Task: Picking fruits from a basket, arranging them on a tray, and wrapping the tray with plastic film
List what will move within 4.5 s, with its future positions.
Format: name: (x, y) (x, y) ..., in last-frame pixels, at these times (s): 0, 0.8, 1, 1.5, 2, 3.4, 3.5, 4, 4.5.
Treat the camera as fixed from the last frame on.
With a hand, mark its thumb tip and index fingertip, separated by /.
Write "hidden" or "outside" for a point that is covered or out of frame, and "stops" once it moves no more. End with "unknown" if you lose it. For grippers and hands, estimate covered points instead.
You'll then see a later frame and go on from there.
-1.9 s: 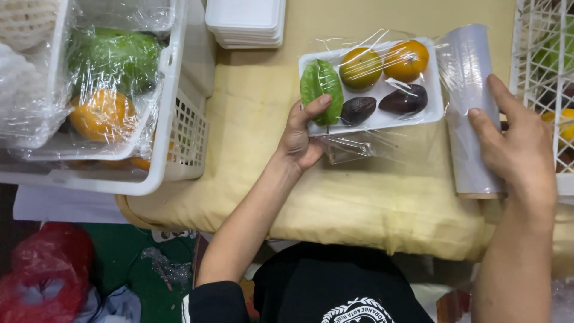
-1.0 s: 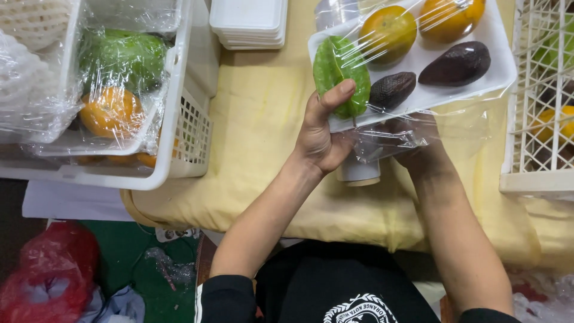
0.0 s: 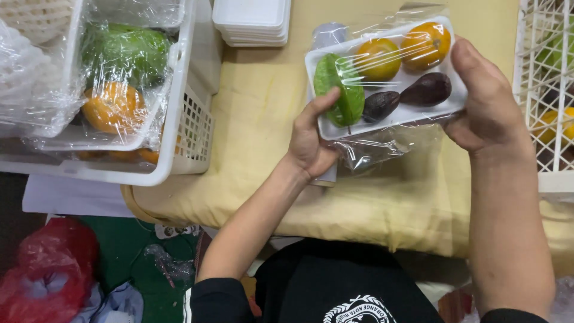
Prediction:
white foam tray of fruit with plastic film: (387, 77) (394, 79) (396, 81) (432, 89) (396, 90) (312, 105) (312, 105) (318, 100) (321, 101)
roll of plastic cling film: (326, 106) (323, 107) (321, 109) (297, 81) (275, 81) (323, 72) (328, 70) (391, 69) (412, 78)
left hand: (337, 93)/(357, 85) (334, 114)/(308, 71) (327, 112)/(303, 78) (284, 75)/(291, 62) (274, 81)/(278, 52) (277, 67)/(280, 41) (295, 78)/(284, 40) (313, 98)/(301, 57) (320, 103)/(307, 62)
right hand: (458, 45)/(421, 38) (466, 52)/(440, 49) (466, 56)/(444, 49) (499, 69)/(479, 66) (442, 72)/(438, 61) (312, 35)/(326, 56) (314, 31)/(334, 52) (378, 46)/(399, 62) (397, 70)/(421, 48)

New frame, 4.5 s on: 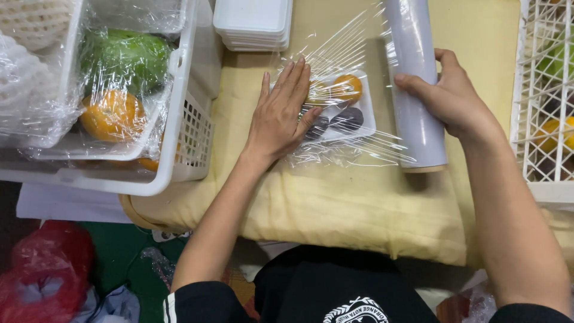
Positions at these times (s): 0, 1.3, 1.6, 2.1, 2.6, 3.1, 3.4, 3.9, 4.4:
roll of plastic cling film: (414, 85) (471, 96) (472, 97) (468, 98) (470, 98) (480, 97) (481, 98) stops
left hand: (321, 110)/(308, 68) (323, 113)/(312, 69) (385, 115)/(370, 60) (402, 112)/(388, 61) (399, 115)/(398, 65) (398, 116)/(397, 67) (408, 102)/(397, 58) (431, 89)/(453, 89) (425, 92)/(466, 98)
right hand: (399, 77)/(423, 55) (477, 71)/(495, 41) (475, 75)/(498, 48) (461, 77)/(485, 43) (463, 81)/(479, 46) (477, 84)/(483, 57) (475, 90)/(472, 78) (476, 113)/(466, 92) (486, 110)/(470, 95)

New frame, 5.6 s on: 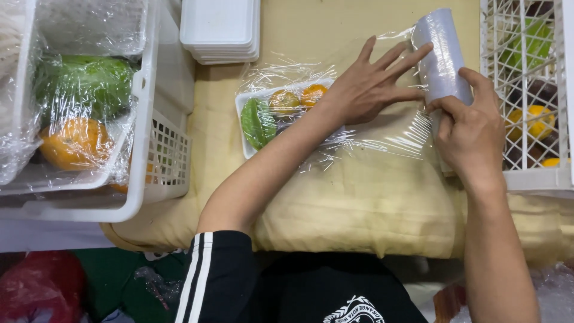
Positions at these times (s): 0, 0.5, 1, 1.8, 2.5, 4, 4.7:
left hand: (391, 90)/(424, 93) (395, 86)/(411, 82) (421, 120)/(425, 105) (437, 134)/(429, 120) (429, 141)/(431, 144) (411, 101)/(411, 88) (397, 68)/(399, 70)
right hand: (448, 111)/(432, 109) (449, 110)/(434, 100) (435, 85)/(460, 44) (428, 84)/(449, 44) (424, 84)/(441, 45) (429, 89)/(436, 49) (425, 86)/(434, 49)

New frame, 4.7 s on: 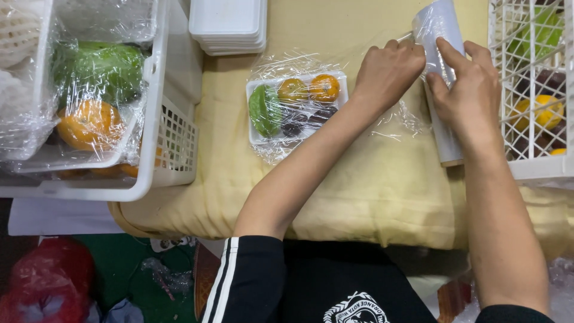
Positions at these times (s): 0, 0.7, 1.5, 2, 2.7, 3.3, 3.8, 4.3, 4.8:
left hand: (404, 58)/(407, 61) (412, 45)/(403, 20) (406, 48)/(396, 47) (415, 58)/(402, 52) (408, 83)/(409, 38) (405, 63)/(420, 58) (409, 71)/(419, 72) (408, 78)/(415, 82) (412, 80)/(414, 86)
right hand: (432, 75)/(442, 38) (441, 67)/(441, 61) (407, 95)/(408, 78) (393, 110)/(393, 110) (436, 66)/(427, 45) (441, 80)/(432, 44) (441, 78)/(431, 45) (434, 79)/(427, 49) (439, 82)/(432, 46)

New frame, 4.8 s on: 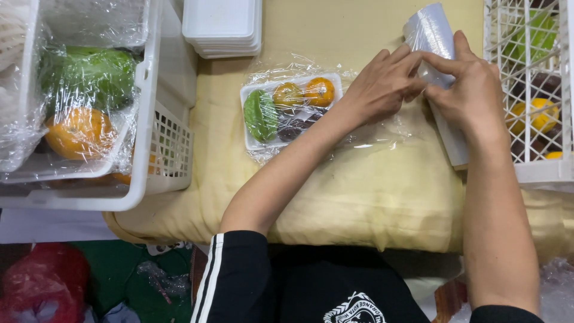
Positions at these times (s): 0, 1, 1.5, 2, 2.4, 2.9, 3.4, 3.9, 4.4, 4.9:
left hand: (408, 85)/(410, 92) (406, 75)/(407, 44) (374, 79)/(382, 73) (346, 69)/(361, 69) (341, 66)/(357, 65) (389, 57)/(419, 45) (387, 71)/(391, 69) (389, 73)/(396, 49) (371, 45)/(370, 37) (391, 44)/(409, 35)
right hand: (434, 87)/(427, 52) (432, 85)/(426, 49) (417, 67)/(418, 36) (415, 68)/(416, 40) (415, 66)/(417, 40) (419, 56)/(415, 44) (420, 66)/(414, 44) (421, 63)/(421, 38) (425, 62)/(422, 38) (426, 61)/(421, 39)

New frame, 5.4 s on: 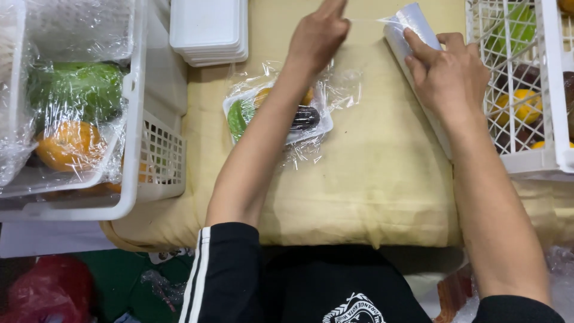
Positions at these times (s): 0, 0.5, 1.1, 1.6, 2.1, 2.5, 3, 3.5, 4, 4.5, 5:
white foam tray of fruit with plastic film: (277, 112) (277, 112) (273, 115) (279, 111) (294, 105) (300, 98) (324, 85) (337, 79) (333, 81) (336, 86) (337, 81)
left hand: (331, 22)/(326, 35) (371, 29)/(382, 15) (332, 75)/(315, 71) (326, 43)/(312, 53) (325, 29)/(316, 34) (321, 20)/(311, 23) outside/(277, 13) (334, 7)/(300, 37) (306, 22)/(300, 7) (314, 28)/(328, 43) (308, 46)/(324, 57)
right hand: (410, 59)/(406, 36) (412, 52)/(421, 13) (355, 96)/(359, 104) (360, 95)/(354, 102) (329, 107)/(332, 93) (389, 59)/(391, 45) (390, 31)/(387, 44) (424, 17)/(413, 33) (405, 26)/(409, 28) (399, 42)/(407, 31) (403, 46)/(397, 43)

